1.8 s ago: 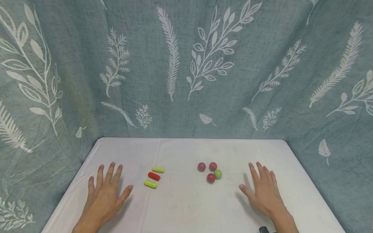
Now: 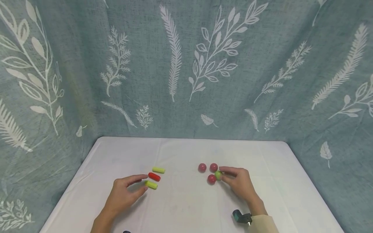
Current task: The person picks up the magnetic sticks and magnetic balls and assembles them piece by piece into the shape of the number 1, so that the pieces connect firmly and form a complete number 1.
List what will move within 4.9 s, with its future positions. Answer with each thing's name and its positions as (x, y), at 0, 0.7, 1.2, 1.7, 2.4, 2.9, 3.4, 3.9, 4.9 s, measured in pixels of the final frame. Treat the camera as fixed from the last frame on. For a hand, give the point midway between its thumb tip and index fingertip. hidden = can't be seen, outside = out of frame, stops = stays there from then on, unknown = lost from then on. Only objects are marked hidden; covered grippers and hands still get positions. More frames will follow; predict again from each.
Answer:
green magnetic ball: (219, 175) (220, 173) (218, 175) (207, 181) (197, 192) (195, 188) (194, 179) stops
yellow-green magnetic stick: (152, 185) (153, 183) (154, 184) (173, 194) (191, 209) (192, 204) (191, 192) (194, 190) (193, 190)
left hand: (142, 180) (146, 183) (149, 184) (167, 193) (184, 207) (186, 203) (185, 190) (186, 189) (186, 186)
right hand: (211, 171) (212, 173) (211, 172) (201, 179) (189, 187) (188, 184) (187, 176) stops

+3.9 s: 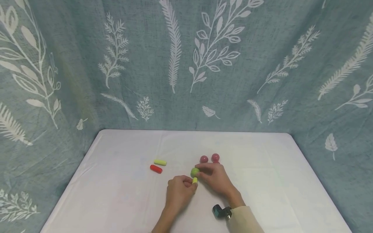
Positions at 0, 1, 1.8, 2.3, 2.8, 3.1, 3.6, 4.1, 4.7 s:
green magnetic ball: (195, 173) (195, 172) (197, 172) (209, 176) (222, 173) (217, 170) (211, 165) (206, 164) (203, 164)
yellow-green magnetic stick: (195, 183) (194, 182) (196, 182) (208, 187) (221, 184) (216, 180) (210, 175) (205, 173) (202, 174)
red magnetic ball: (204, 159) (204, 159) (204, 159) (204, 159) (202, 158) (202, 158) (200, 157) (189, 172) (198, 192)
left hand: (187, 181) (187, 178) (188, 178) (187, 164) (211, 160) (207, 158) (196, 155) (185, 169) (193, 188)
right hand: (188, 169) (189, 169) (190, 169) (201, 172) (213, 169) (209, 166) (203, 162) (199, 161) (196, 161)

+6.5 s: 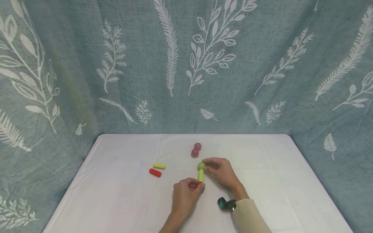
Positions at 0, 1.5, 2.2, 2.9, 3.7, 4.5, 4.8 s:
green magnetic ball: (201, 166) (204, 164) (204, 162) stops
red magnetic stick: (156, 173) (156, 173) (156, 173) (155, 173) (159, 177) (188, 189) (195, 189)
red magnetic ball: (199, 186) (201, 184) (202, 182) (204, 181) stops
left hand: (195, 181) (193, 182) (145, 169) (147, 171) (150, 176) (179, 188) (187, 188)
right hand: (195, 163) (194, 179) (196, 177) (197, 175) (198, 175) (197, 169) (197, 168)

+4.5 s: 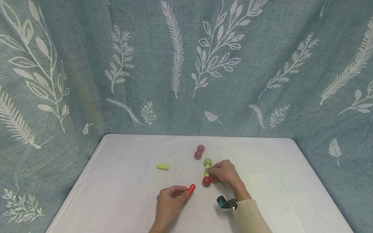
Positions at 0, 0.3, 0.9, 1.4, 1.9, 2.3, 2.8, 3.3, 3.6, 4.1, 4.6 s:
red magnetic stick: (191, 190) (198, 191) (202, 189) (204, 188) stops
left hand: (182, 189) (190, 189) (193, 189) (195, 190) stops
right hand: (200, 170) (200, 170) (199, 176) stops

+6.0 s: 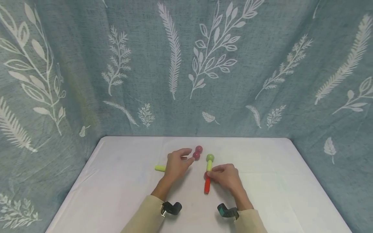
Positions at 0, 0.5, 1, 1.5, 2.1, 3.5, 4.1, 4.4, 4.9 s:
yellow-green magnetic stick: (209, 166) (209, 165) (209, 165) (209, 165) (209, 164) (209, 162) (209, 161) stops
red magnetic stick: (207, 186) (207, 183) (206, 183) (207, 184) (207, 184) (206, 182) (207, 179) (208, 177) (209, 176)
red magnetic ball: (207, 175) (207, 174) (207, 174) (207, 174) (207, 173) (206, 171) (207, 169) stops
red magnetic ball: (196, 156) (196, 155) (195, 163) (199, 190) (205, 196) (204, 192) (206, 190) (207, 189) (208, 187)
left hand: (185, 153) (190, 153) (189, 161) (194, 187) (200, 192) (198, 188) (161, 167) (153, 163) (155, 166)
right hand: (202, 171) (201, 169) (201, 170) (200, 170) (200, 171) (200, 168) (201, 165) (202, 164) (204, 163)

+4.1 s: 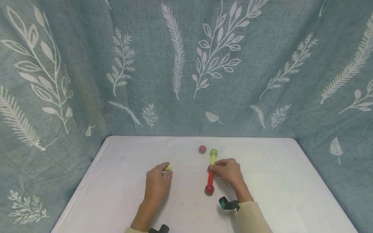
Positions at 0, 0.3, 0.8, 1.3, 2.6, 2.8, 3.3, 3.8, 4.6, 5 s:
yellow-green magnetic stick: (167, 168) (167, 168) (166, 168) (165, 168) (208, 194) (210, 194) (211, 194) stops
left hand: (165, 167) (156, 163) (159, 166) (156, 166) (198, 194) (200, 195) (202, 193) (201, 193) (206, 195) (206, 195)
right hand: (205, 165) (206, 164) (207, 163) (208, 163) (208, 163) (208, 163) (208, 163) (211, 169) (208, 180) (208, 180)

